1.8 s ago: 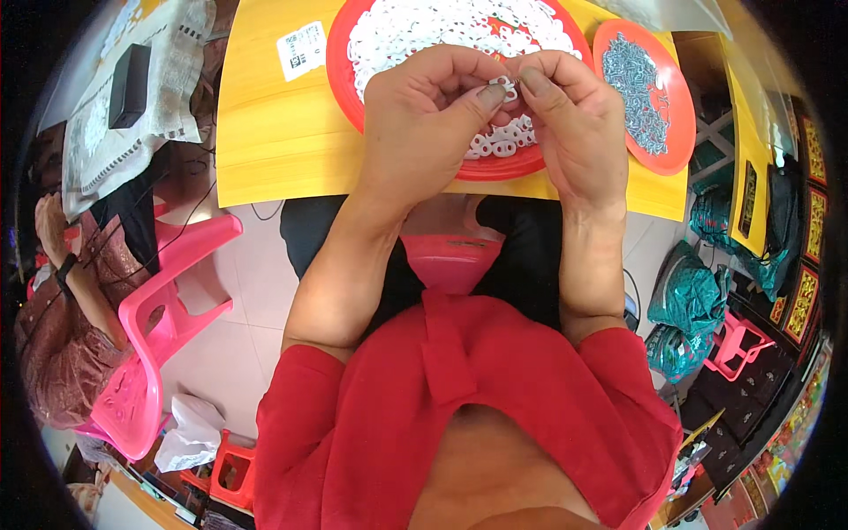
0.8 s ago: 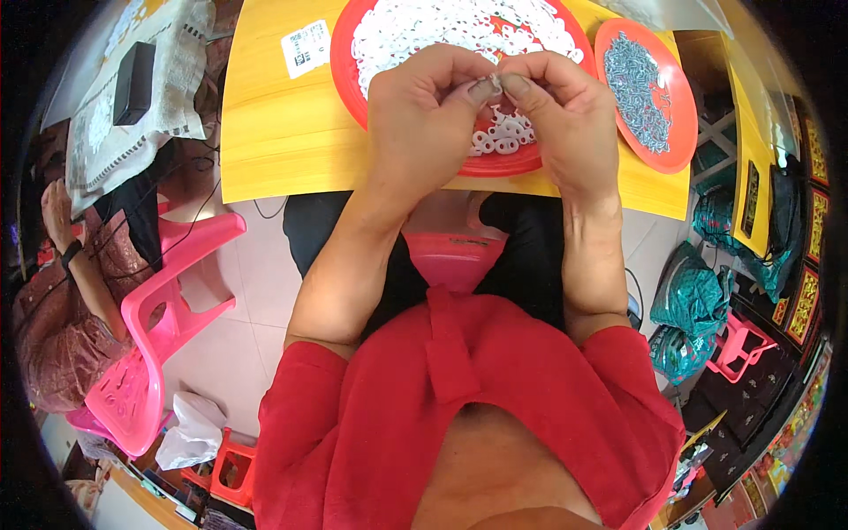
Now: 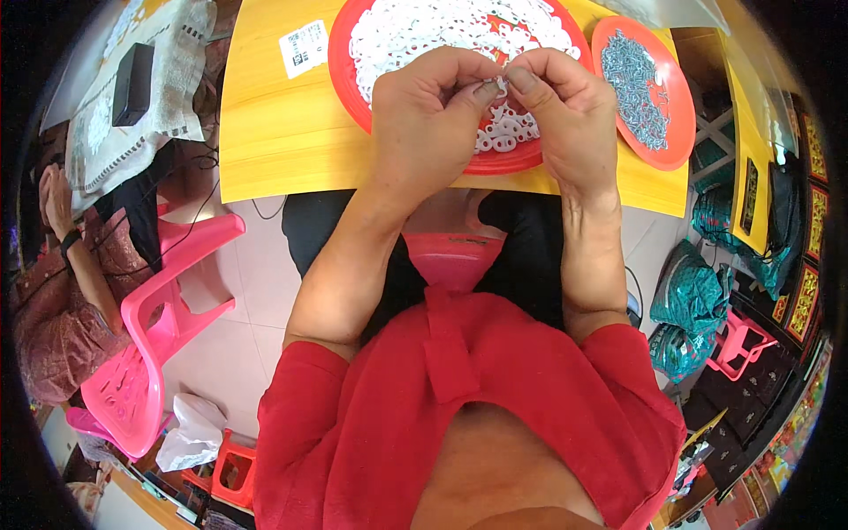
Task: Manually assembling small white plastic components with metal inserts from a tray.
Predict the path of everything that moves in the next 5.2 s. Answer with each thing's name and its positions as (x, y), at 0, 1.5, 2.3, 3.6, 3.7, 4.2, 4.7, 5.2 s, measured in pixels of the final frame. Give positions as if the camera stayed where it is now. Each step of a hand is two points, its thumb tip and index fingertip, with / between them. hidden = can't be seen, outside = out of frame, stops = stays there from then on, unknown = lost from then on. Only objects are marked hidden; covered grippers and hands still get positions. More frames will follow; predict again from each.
small white plastic inner piece: (498, 85) (499, 79) (498, 92) (489, 85) (489, 87) (418, 29) (428, 39) (459, 51)
left hand: (491, 88)/(500, 77) (491, 86)/(498, 67) (490, 91)/(503, 76) (479, 88)/(488, 77) (478, 89)/(488, 78) (410, 39)/(408, 19) (429, 42)/(424, 25) (459, 59)/(458, 43)
right hand: (515, 75)/(507, 76) (519, 78)/(514, 74) (508, 86)/(507, 82) (509, 83)/(503, 79) (507, 85)/(502, 81) (540, 47)/(532, 34) (501, 60)/(496, 49) (534, 43)/(516, 39)

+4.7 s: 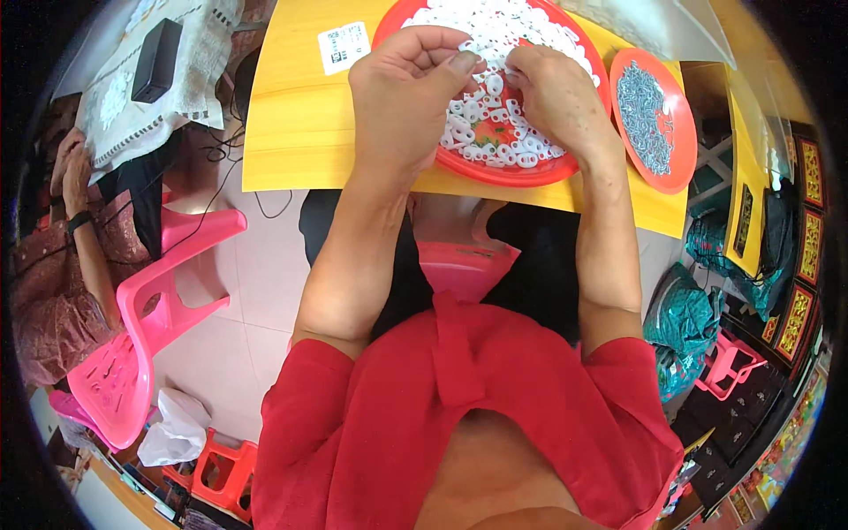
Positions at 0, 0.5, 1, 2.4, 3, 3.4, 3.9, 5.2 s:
small white plastic inner piece: (473, 56) (500, 70) (510, 75) (520, 86) (526, 89) (534, 108) (530, 108) hidden
small white plastic outer shell: hidden (549, 70) (546, 80) (535, 82) (538, 85) (543, 110) (537, 111) (529, 103)
left hand: (474, 58)/(471, 42) (500, 78)/(500, 63) (509, 83)/(510, 68) (521, 91)/(523, 78) (534, 97)/(536, 77) (544, 119)/(559, 91) (535, 113)/(543, 91) (540, 112)/(553, 85)
right hand: (528, 81)/(523, 71) (567, 71)/(549, 65) (551, 93)/(546, 65) (543, 89)/(535, 63) (552, 89)/(547, 73) (556, 107)/(552, 94) (543, 108)/(538, 97) (550, 103)/(542, 93)

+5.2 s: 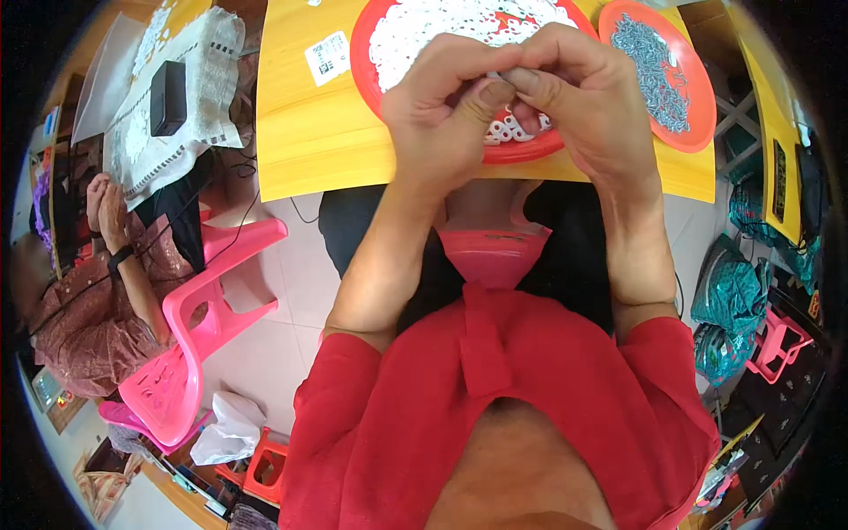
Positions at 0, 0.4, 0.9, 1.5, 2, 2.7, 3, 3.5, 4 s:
small white plastic inner piece: hidden hidden hidden hidden hidden (439, 63) (448, 56) (457, 59) (450, 55)
left hand: (512, 83)/(516, 52) (515, 84)/(508, 33) (508, 81)/(503, 36) (471, 117)/(471, 85) (466, 99)/(470, 84) (429, 50)/(431, 40) (442, 59)/(441, 41) (451, 65)/(452, 42) (463, 70)/(463, 52)
right hand: (521, 71)/(512, 63) (528, 56)/(515, 43) (521, 58)/(508, 50) unknown

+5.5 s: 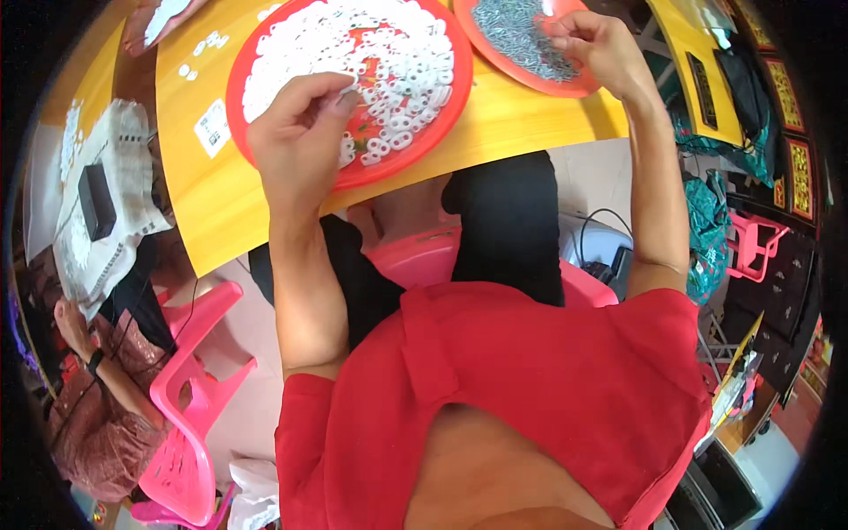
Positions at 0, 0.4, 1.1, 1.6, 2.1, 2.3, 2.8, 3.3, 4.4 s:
small white plastic inner piece: (350, 90) (341, 85) (341, 90) (336, 89) (330, 82) (327, 87) (336, 84) hidden (354, 78)
left hand: (352, 96)/(351, 83) (340, 89)/(336, 73) (341, 94)/(337, 77) (332, 96)/(330, 80) (317, 95)/(319, 76) (315, 94)/(318, 77) (325, 91)/(326, 75) unknown
right hand: (563, 40)/(557, 38) (573, 22)/(576, 32) (545, 51)/(544, 46) (550, 36)/(553, 37) (562, 34)/(555, 27) (563, 37)/(570, 40) (562, 34)/(555, 30) (568, 27)/(552, 21) (549, 25)/(536, 15)

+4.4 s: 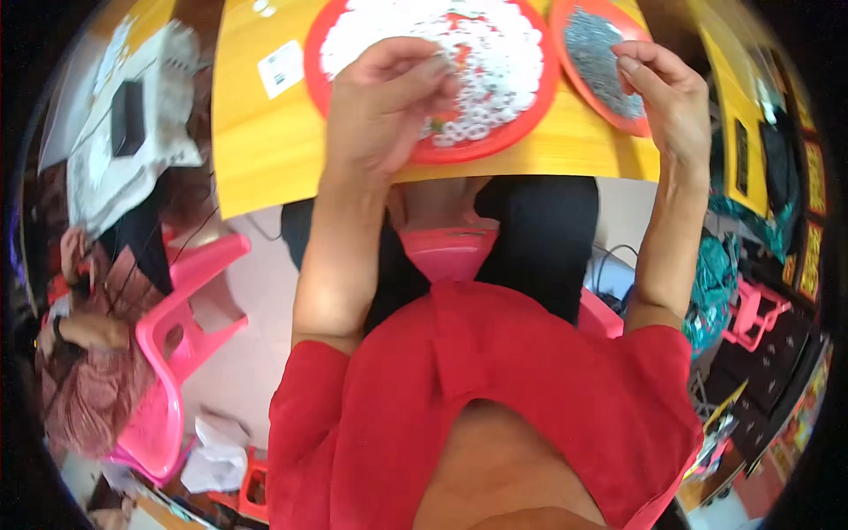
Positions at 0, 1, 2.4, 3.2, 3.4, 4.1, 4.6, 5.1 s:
small white plastic inner piece: (444, 60) (423, 58) (438, 57) (442, 58) (442, 59) (441, 64) (431, 50) (437, 58)
tiny metal spring: hidden (607, 39) (454, 54) (456, 50) (454, 51) (446, 63) hidden hidden
left hand: (436, 63)/(438, 49) (414, 67)/(415, 45) (432, 63)/(435, 45) (442, 62)/(443, 50) (443, 63)/(445, 51) (442, 66)/(442, 61) (433, 59)/(427, 47) (438, 60)/(435, 52)
right hand: (624, 62)/(614, 49) (615, 39)/(609, 37) (467, 51)/(460, 33) (467, 52)/(463, 36) (465, 52)/(461, 36) (457, 56)/(453, 48) (460, 47)/(450, 33) (456, 48)/(448, 50)

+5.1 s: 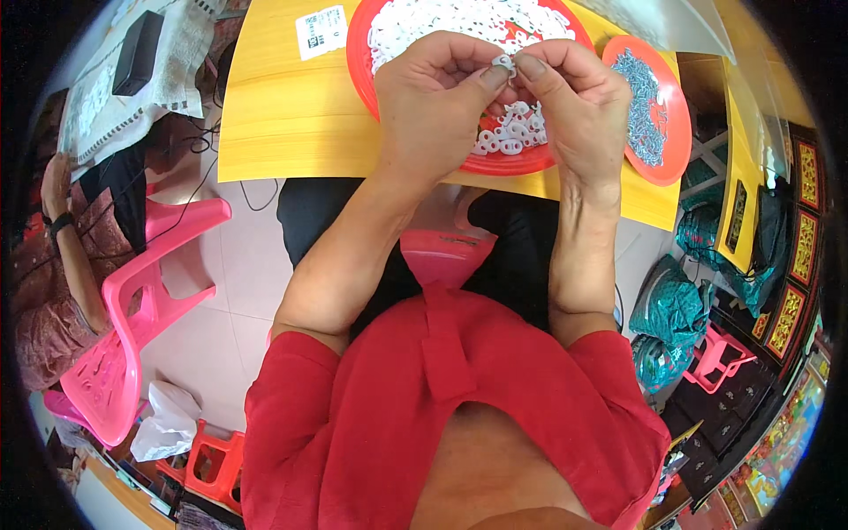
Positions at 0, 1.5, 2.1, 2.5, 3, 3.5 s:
small white plastic inner piece: (505, 65) (448, 31) (463, 36) (493, 63) (499, 62) (514, 79)
small white plastic outer shell: hidden hidden (497, 75) (536, 68) (545, 69) (529, 71)
left hand: (504, 67)/(504, 58) (448, 35)/(447, 24) (463, 46)/(461, 29) (491, 68)/(493, 51) (497, 68)/(498, 54) (515, 86)/(517, 71)
right hand: (528, 61)/(518, 60) (482, 105)/(462, 89) (506, 82)/(499, 66) (556, 70)/(539, 52) (556, 70)/(546, 47) (535, 73)/(523, 69)

